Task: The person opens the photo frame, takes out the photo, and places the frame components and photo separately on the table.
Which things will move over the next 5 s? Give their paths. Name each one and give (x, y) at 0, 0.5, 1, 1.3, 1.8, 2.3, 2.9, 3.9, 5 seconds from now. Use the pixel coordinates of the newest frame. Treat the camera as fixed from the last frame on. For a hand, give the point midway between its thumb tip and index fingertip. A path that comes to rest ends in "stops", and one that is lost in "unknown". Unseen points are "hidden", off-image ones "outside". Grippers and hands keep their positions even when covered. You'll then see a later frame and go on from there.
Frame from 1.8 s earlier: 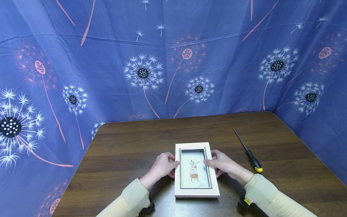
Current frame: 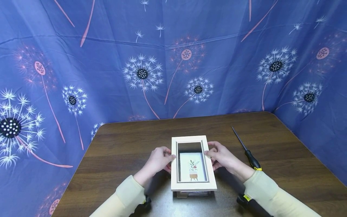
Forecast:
white wooden photo frame: (192, 163) (184, 154) (172, 147) (166, 144) (157, 144) (151, 145) (149, 147) stops
left hand: (177, 157) (170, 149) (159, 143) (154, 140) (146, 140) (140, 141) (138, 143) (138, 142) (160, 143)
right hand: (209, 149) (201, 141) (189, 137) (183, 135) (174, 137) (168, 140) (165, 142) (168, 141) (192, 145)

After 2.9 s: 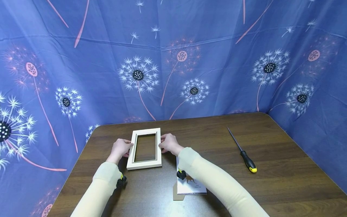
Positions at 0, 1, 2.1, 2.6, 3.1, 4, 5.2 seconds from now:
left hand: (134, 145) (133, 143) (156, 144) (170, 160) (173, 170) (178, 173) (180, 173)
right hand: (162, 144) (164, 142) (188, 146) (203, 154) (211, 163) (210, 172) (208, 172)

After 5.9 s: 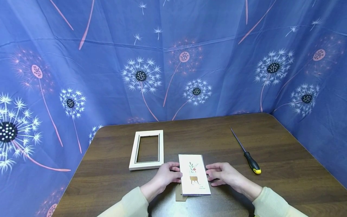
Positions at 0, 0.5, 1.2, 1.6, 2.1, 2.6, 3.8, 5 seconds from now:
photo card with plant illustration: (194, 174) (194, 174) (194, 174) (194, 172) (196, 171) (197, 170) (212, 167) (214, 163)
right hand: (211, 173) (211, 172) (210, 171) (210, 168) (210, 168) (211, 167) (226, 163) (228, 159)

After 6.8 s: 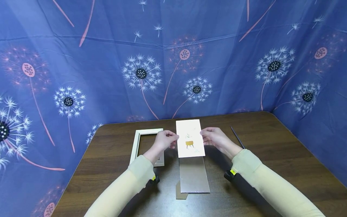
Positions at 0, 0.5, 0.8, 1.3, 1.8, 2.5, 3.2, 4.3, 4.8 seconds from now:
photo card with plant illustration: (190, 138) (186, 133) (185, 132) (185, 134) (185, 138) stops
left hand: (181, 137) (179, 132) (178, 132) (178, 134) (176, 139) (175, 138) (177, 141) (182, 172) (185, 175)
right hand: (204, 135) (200, 130) (198, 129) (197, 132) (196, 136) (196, 138) (199, 138) (212, 169) (213, 170)

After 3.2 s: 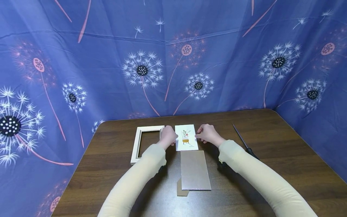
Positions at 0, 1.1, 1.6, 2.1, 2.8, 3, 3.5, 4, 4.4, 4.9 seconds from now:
brown backing board with stand: (195, 170) (195, 170) (196, 170) (200, 170) (206, 170) (208, 169) (214, 165) (218, 158) (221, 152) (221, 144)
clear plastic sheet: (195, 170) (195, 170) (196, 170) (200, 170) (206, 170) (208, 169) (214, 164) (218, 158) (221, 151) (221, 144)
left hand: (178, 139) (183, 170) (186, 173) (189, 173) (195, 173) (198, 173) (204, 168) (208, 163) (212, 157) (214, 151)
right hand: (201, 136) (214, 167) (215, 168) (217, 168) (219, 166) (221, 166) (227, 161) (231, 155) (234, 149) (234, 141)

